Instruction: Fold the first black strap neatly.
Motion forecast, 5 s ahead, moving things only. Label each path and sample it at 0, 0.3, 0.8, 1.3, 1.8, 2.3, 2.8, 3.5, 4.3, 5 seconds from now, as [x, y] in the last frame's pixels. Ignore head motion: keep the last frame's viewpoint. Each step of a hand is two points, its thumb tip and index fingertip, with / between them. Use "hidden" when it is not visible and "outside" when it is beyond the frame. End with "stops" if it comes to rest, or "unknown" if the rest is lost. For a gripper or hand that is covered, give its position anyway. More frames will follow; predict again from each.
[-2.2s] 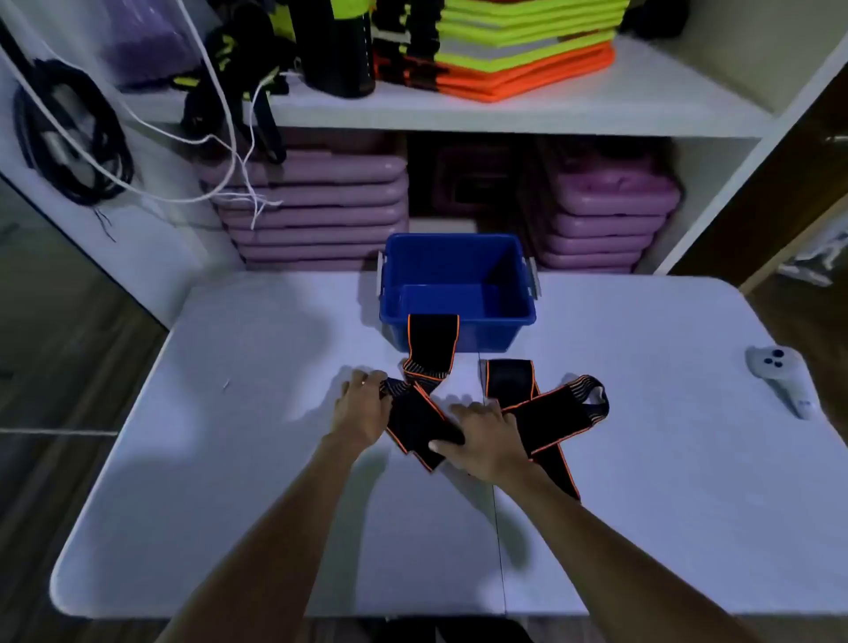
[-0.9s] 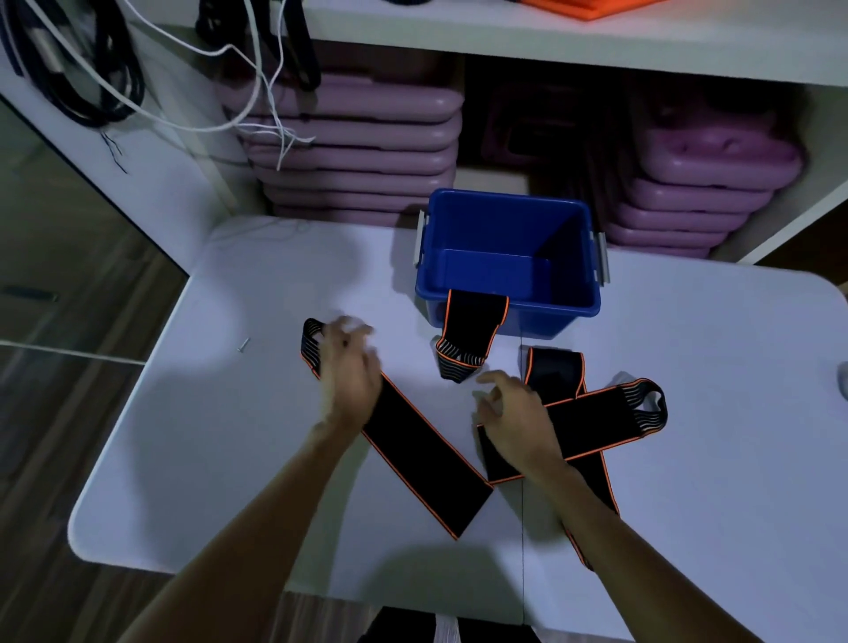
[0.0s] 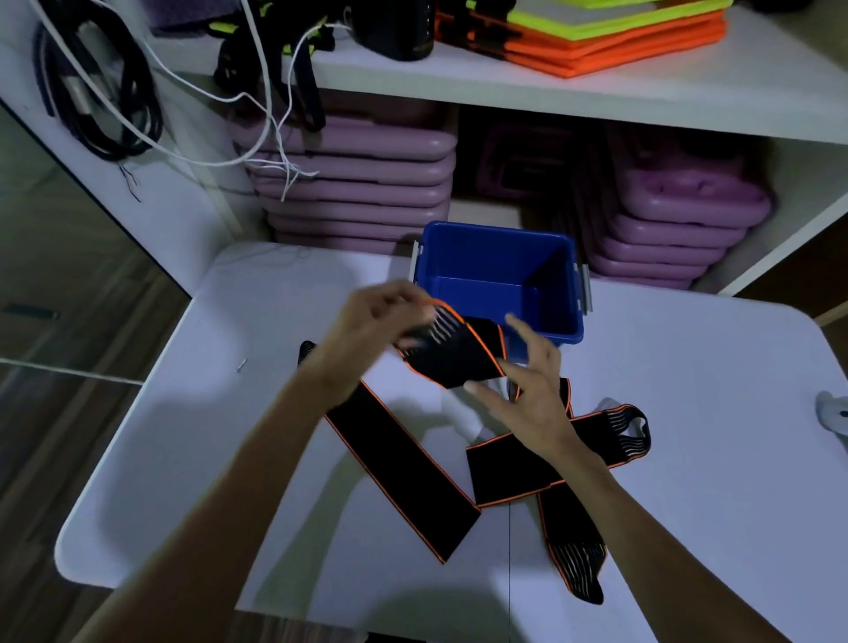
black strap with orange edges: [391, 455] [391, 455] [391, 455] [360, 453] [363, 428] [354, 434] [368, 445] [355, 435] [346, 424] [356, 430]
black strap with orange edges: [453, 347] [402, 321] [372, 422] [369, 431] [368, 428] [365, 433] [369, 440] [355, 426] [354, 420] [363, 427]
left hand: [430, 310]/[435, 315] [318, 213]/[313, 221] [318, 332]/[319, 321] [306, 357]/[314, 349] [289, 338]/[301, 333] [294, 336]/[298, 323] [433, 567]/[411, 517] [365, 470]/[360, 456] [375, 499]/[365, 471] [381, 498]/[356, 448]
right hand: [467, 384]/[473, 367] [463, 367]/[483, 382] [400, 428]/[409, 415] [389, 513]/[421, 444] [403, 528]/[413, 471] [399, 547]/[409, 480] [451, 531]/[426, 492] [405, 461]/[387, 443] [407, 482]/[391, 454] [404, 479]/[390, 437]

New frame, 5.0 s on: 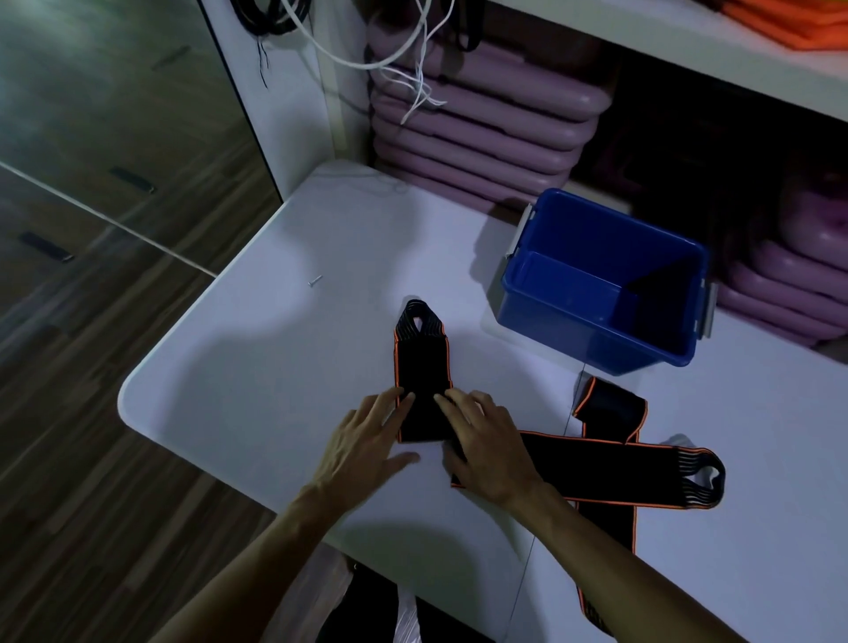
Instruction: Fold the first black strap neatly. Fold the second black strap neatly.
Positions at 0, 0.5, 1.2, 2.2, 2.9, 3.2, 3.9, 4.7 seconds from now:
black strap with orange edges: [423, 378] [425, 397] [456, 364] [525, 359] stops
black strap with orange edges: [423, 378] [425, 397] [456, 364] [525, 359] stops
black strap with orange edges: [591, 471] [591, 471] [591, 471] [591, 471] [591, 524] [566, 528] [559, 510] [419, 412]
left hand: [418, 451]/[407, 396] [413, 381]/[395, 375] [464, 364]/[456, 369] [512, 381]/[517, 369] [579, 510]/[567, 492] [623, 476]/[609, 449] [605, 394]/[594, 401] [380, 310]/[375, 310]
right hand: [446, 442]/[442, 396] [447, 389]/[445, 384] [475, 385]/[451, 382] [558, 385]/[572, 368] [683, 491]/[694, 505] [663, 483]/[665, 480] [544, 463]/[567, 428] [469, 494]/[491, 415]

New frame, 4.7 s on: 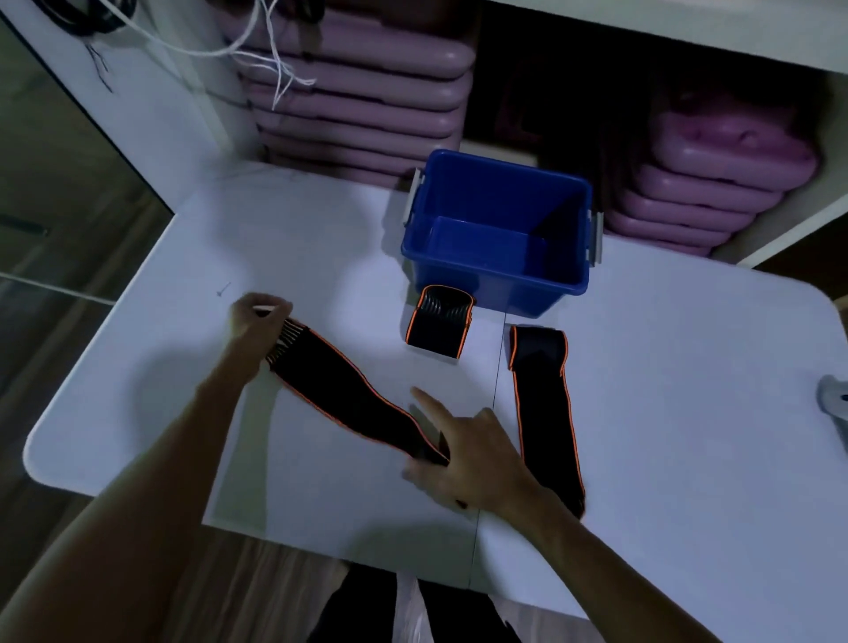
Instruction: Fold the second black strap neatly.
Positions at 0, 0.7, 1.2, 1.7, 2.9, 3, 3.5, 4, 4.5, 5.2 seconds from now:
black strap with orange edges: [545, 422] [549, 424] [566, 429] [565, 445] [363, 392] [347, 387] [346, 395] [345, 390] [353, 379] [356, 387]
left hand: [291, 303]/[285, 304] [509, 385]/[504, 376] [588, 559]/[570, 518] [580, 595]/[557, 566] [233, 300]/[242, 305] [228, 290]/[238, 291] [263, 302]/[258, 303] [262, 307]/[262, 300] [265, 277]/[274, 273] [346, 391]/[343, 377]
right hand: [404, 460]/[414, 380] [543, 439]/[570, 411] [622, 475]/[607, 472] [590, 467]/[574, 442] [461, 447]/[445, 436] [439, 450]/[423, 437] [428, 459]/[420, 435] [393, 500]/[409, 444] [405, 510]/[417, 449] [444, 489]/[414, 462]

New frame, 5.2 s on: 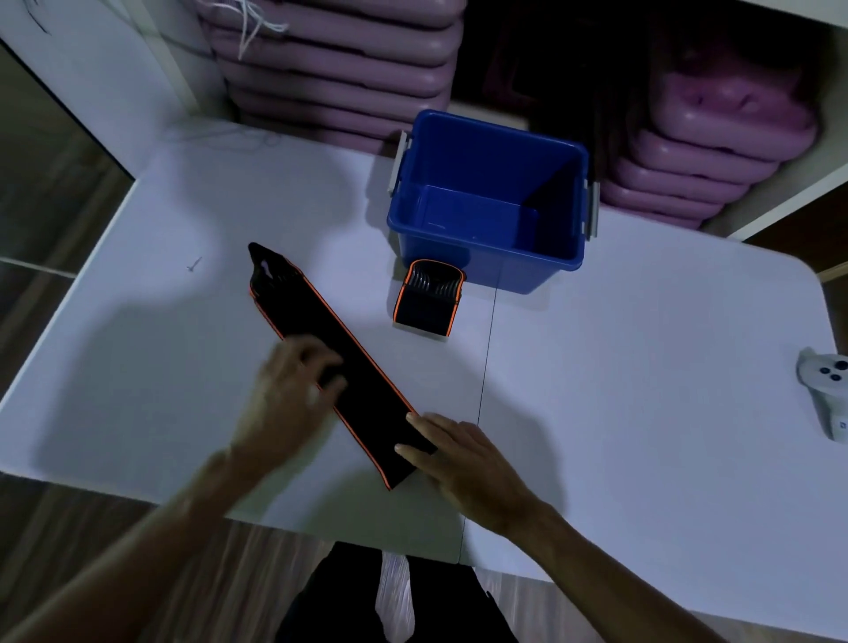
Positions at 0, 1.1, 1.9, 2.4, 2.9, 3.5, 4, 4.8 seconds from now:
black strap with orange edges: [342, 369] [339, 365] [343, 367] [342, 371] [343, 368] [333, 360] [351, 358] [352, 344]
black strap with orange edges: [342, 369] [340, 367] [344, 370] [343, 374] [344, 371] [333, 363] [351, 360] [352, 345]
left hand: [332, 373]/[328, 357] [395, 500]/[393, 468] [398, 491]/[397, 456] [397, 460]/[386, 440] [404, 483]/[392, 454] [369, 437]/[366, 426] [380, 447]/[363, 423] [362, 425]/[350, 400]
right hand: [434, 468]/[403, 443] [429, 463]/[418, 454] [434, 462]/[412, 449] [412, 440]/[398, 426] [429, 461]/[406, 429] [390, 410]/[387, 408] [405, 428]/[387, 403] [390, 414]/[380, 388]

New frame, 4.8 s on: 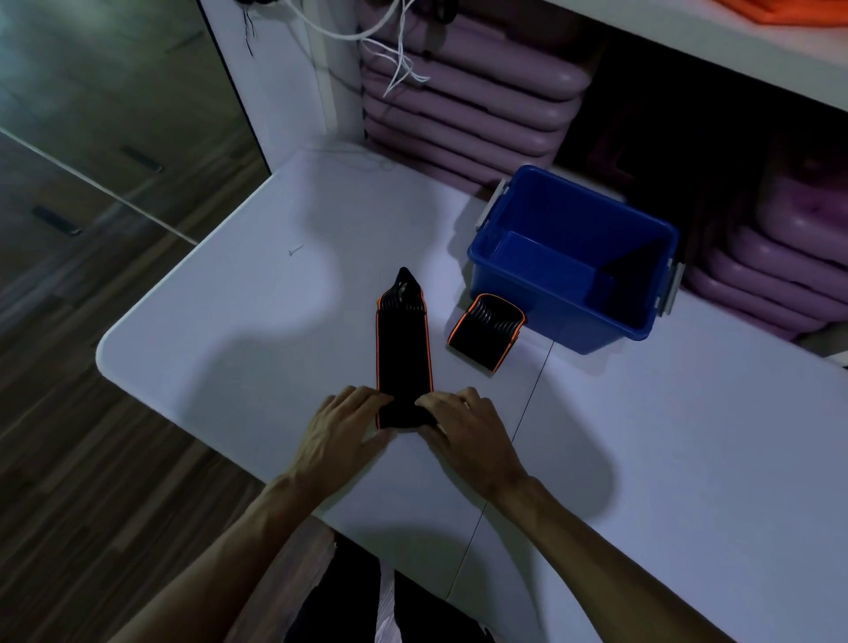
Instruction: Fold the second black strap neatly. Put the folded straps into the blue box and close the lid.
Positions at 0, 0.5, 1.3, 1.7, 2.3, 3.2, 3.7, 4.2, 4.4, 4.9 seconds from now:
black strap with orange edges: [404, 353] [399, 336] [388, 317] [387, 319] [390, 360] [555, 204] [526, 242] [529, 235] stops
black strap with orange edges: [404, 353] [399, 336] [388, 317] [387, 319] [390, 360] [555, 204] [526, 242] [529, 235] stops
left hand: [393, 428]/[388, 402] [386, 372]/[386, 360] [382, 328]/[373, 327] [380, 333]/[373, 323] [380, 350]/[370, 370] [543, 195]/[543, 177] [519, 214]/[521, 171] [465, 235]/[464, 219] [458, 319]/[455, 310] [482, 335]/[471, 338]
right hand: [421, 427]/[418, 400] [425, 388]/[421, 352] [415, 351]/[411, 311] [413, 357]/[403, 314] [399, 372]/[401, 358] [562, 217]/[575, 207] [538, 246]/[551, 240] [570, 233]/[590, 228] [571, 299]/[570, 297] [495, 362]/[496, 351]

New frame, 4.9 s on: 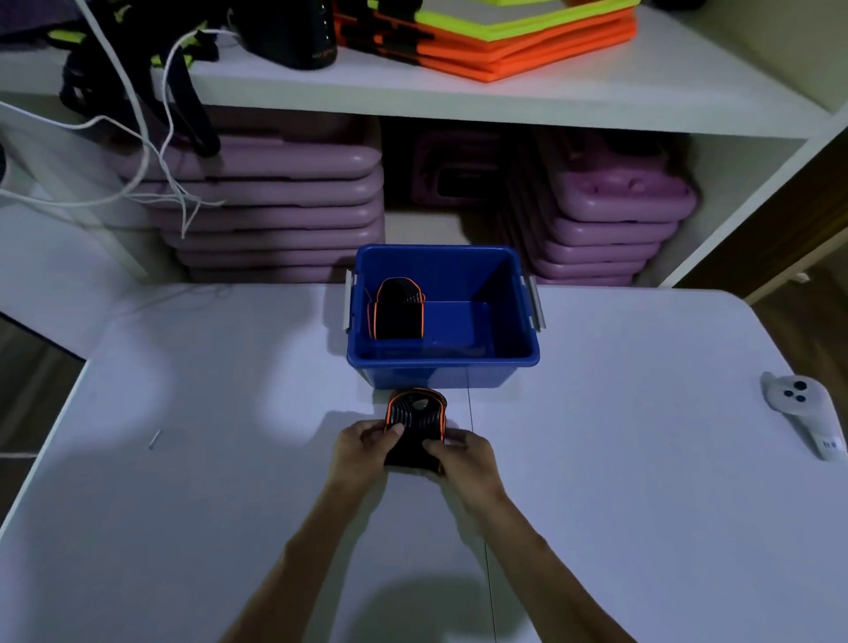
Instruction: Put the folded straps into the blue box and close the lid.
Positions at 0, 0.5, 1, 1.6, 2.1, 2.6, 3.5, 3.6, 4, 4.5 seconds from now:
black strap with orange edges: [415, 428] [440, 331] [447, 304] [448, 307] hidden hidden hidden hidden hidden hidden
black strap with orange edges: [415, 428] [440, 331] [447, 304] [448, 307] hidden hidden hidden hidden hidden hidden
blue plastic lid with black handle: hidden hidden hidden hidden hidden hidden hidden hidden [447, 283] [445, 301]
left hand: [402, 427]/[394, 432] [354, 324]/[360, 317] [392, 301]/[368, 267] [394, 291]/[371, 256] outside unknown
right hand: [428, 449]/[423, 438] [461, 344]/[468, 324] [466, 311]/[466, 309] [462, 288]/[474, 295] outside unknown

